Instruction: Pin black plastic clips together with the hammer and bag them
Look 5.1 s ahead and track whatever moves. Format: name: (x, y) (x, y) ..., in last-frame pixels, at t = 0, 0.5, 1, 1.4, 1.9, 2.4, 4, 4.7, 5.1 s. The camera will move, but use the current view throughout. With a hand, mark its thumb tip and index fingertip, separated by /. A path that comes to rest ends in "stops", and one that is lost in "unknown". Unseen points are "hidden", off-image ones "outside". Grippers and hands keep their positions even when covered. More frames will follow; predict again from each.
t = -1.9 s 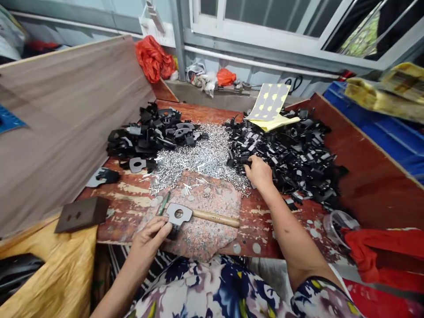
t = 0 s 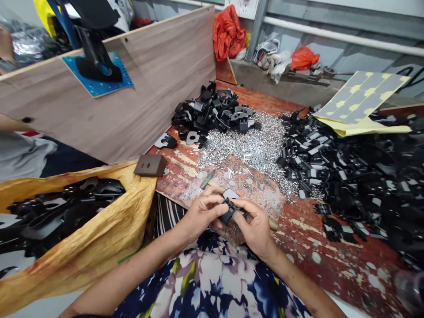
wooden-handled hammer with green head: (208, 181) (208, 181) (208, 181) (208, 181) (208, 181) hidden (215, 202) (213, 193) (230, 203)
black plastic clip plate with hole: (229, 203) (221, 197) (231, 200) (222, 192) (218, 184) (217, 183) (184, 205) hidden hidden
small black plastic clip: (229, 207) (220, 202) (231, 210) (214, 196) (209, 192) (211, 195) hidden hidden hidden
small silver pin: hidden (243, 176) (235, 214) hidden hidden hidden hidden hidden hidden
small silver pin: hidden hidden hidden hidden (230, 186) (212, 190) hidden hidden hidden
left hand: (229, 209)/(228, 215) (220, 208)/(218, 212) (234, 218)/(224, 227) (218, 198)/(209, 204) (204, 177)/(212, 187) (212, 182)/(214, 188) (179, 198)/(187, 208) unknown
right hand: (232, 211)/(225, 204) (251, 176)/(250, 179) (235, 221)/(238, 223) (252, 172)/(246, 172) (237, 190)/(233, 192) (218, 191)/(212, 191) (228, 213)/(212, 196) (224, 201)/(217, 194) (224, 130)/(221, 128)

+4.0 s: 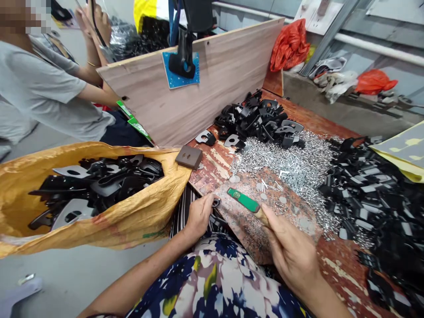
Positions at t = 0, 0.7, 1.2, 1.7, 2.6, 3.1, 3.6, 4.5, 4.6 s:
wooden-handled hammer with green head: (258, 213) (247, 202) (256, 204) stops
black plastic clip plate with hole: hidden hidden (273, 136) (255, 183) (256, 218) (245, 217) (239, 218) (274, 219) (270, 217)
small black plastic clip: hidden hidden hidden hidden (357, 223) (302, 231) (299, 218) (275, 216) (272, 214)
right hand: (267, 229)/(261, 207) (256, 213)/(249, 203) (271, 142)/(267, 138) (278, 190)/(266, 188) (360, 229)/(364, 220) (306, 232)/(300, 227) (300, 227)/(301, 219) (278, 214)/(270, 207) (278, 215)/(270, 206)

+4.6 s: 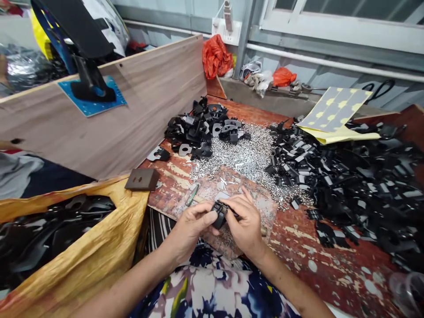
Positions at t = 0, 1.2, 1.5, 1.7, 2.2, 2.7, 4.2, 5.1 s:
black plastic clip plate with hole: (219, 213) (171, 209) (171, 207) (171, 207) (169, 207) (174, 211) (171, 205) (168, 201)
small black plastic clip: (221, 209) (168, 215) (168, 213) (168, 213) (167, 213) (176, 217) (166, 215) (163, 213)
small silver pin: hidden hidden hidden (187, 163) (183, 172) hidden hidden hidden
small silver pin: hidden hidden hidden hidden hidden hidden (189, 170) (170, 204)
left hand: (220, 213)/(221, 217) (165, 216)/(164, 225) (165, 213)/(163, 223) (165, 213)/(164, 222) (163, 213)/(164, 222) (177, 211)/(176, 224) (168, 215)/(166, 224) (163, 201)/(169, 207)
right hand: (228, 207)/(218, 202) (190, 181)/(194, 179) (187, 179)/(191, 176) (191, 165)/(193, 169) (188, 173)/(188, 176) (174, 212)/(162, 215) (195, 169)/(188, 172) (181, 199)/(165, 199)

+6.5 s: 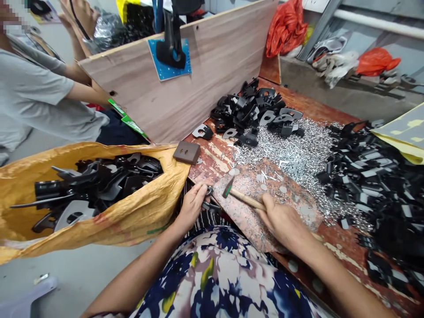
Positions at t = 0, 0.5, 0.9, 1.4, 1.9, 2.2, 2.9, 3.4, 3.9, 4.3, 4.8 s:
wooden-handled hammer with green head: (253, 203) (260, 188) (269, 209) (250, 203) (263, 213) stops
black plastic clip plate with hole: (209, 192) (218, 197) (217, 199) (212, 195) hidden hidden hidden hidden hidden hidden hidden
black plastic clip plate with hole: hidden hidden hidden (246, 139) (250, 138) (260, 139) (263, 210) (301, 204) (266, 201) (247, 196) (248, 191)
small black plastic clip: hidden hidden hidden hidden hidden hidden (344, 190) (280, 205) (253, 205) (238, 201) (237, 197)
left hand: (208, 186)/(213, 189) (217, 192)/(220, 203) (214, 192)/(219, 204) (210, 191)/(218, 193) (159, 186)/(162, 176) (226, 188)/(225, 181) (247, 205)/(244, 200) (288, 211)/(282, 214) (256, 209)/(255, 213) (238, 203)/(237, 207) (239, 202)/(235, 206)
right hand: (259, 208)/(259, 205) (269, 203)/(260, 183) (272, 218)/(265, 197) (261, 212)/(256, 200) (249, 147)/(249, 145) (267, 150)/(257, 147) (356, 197)/(342, 188) (284, 205)/(275, 197) (263, 210)/(251, 202) (264, 166)/(256, 166) (302, 180)/(293, 177)

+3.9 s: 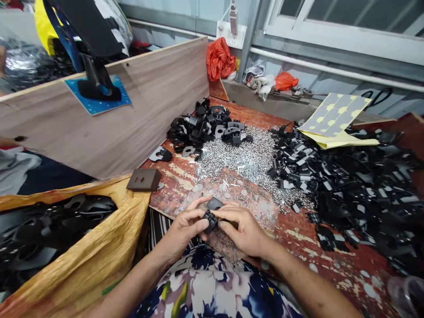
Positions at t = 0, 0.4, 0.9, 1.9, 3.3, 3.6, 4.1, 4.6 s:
black plastic clip plate with hole: (212, 213) (197, 212) (198, 207) (197, 209) (212, 216) (212, 216) (207, 210) (200, 204)
small black plastic clip: (210, 218) (196, 218) (195, 214) (194, 217) hidden hidden (201, 214) (194, 212)
left hand: (212, 221)/(214, 225) (195, 220)/(197, 224) (197, 219)/(196, 224) (195, 221)/(194, 225) (214, 235)/(208, 245) (215, 237)/(209, 247) (201, 213)/(191, 224) (193, 208)/(195, 211)
right hand: (220, 220)/(206, 215) (222, 175)/(216, 177) (255, 180)/(248, 179) (227, 207)/(228, 210) (214, 247)/(218, 230) (211, 250)/(216, 234) (237, 182)/(231, 180) (226, 206)/(223, 209)

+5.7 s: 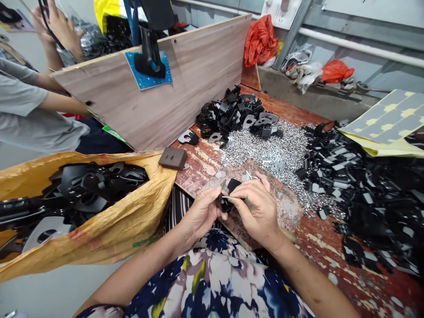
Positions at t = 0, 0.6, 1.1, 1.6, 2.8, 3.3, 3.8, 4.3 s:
wooden-handled hammer with green head: (226, 187) (226, 187) (241, 207) (244, 205) (253, 212) stops
black plastic clip plate with hole: (229, 193) (229, 197) (193, 203) (205, 200) hidden hidden hidden hidden
black plastic clip plate with hole: hidden hidden hidden hidden hidden hidden (246, 154) (228, 188)
left hand: (223, 189)/(227, 196) (228, 196)/(226, 203) (192, 198)/(197, 198) (200, 194)/(205, 205) (223, 200)/(221, 196) (229, 201)/(225, 203) (228, 192)/(221, 174) (222, 185)/(220, 186)
right hand: (233, 196)/(231, 203) (229, 204)/(227, 209) (250, 214)/(257, 215) (257, 220)/(249, 201) (251, 222)/(251, 223) (289, 143)/(285, 143) (243, 166)/(243, 169) (321, 175)/(307, 169)

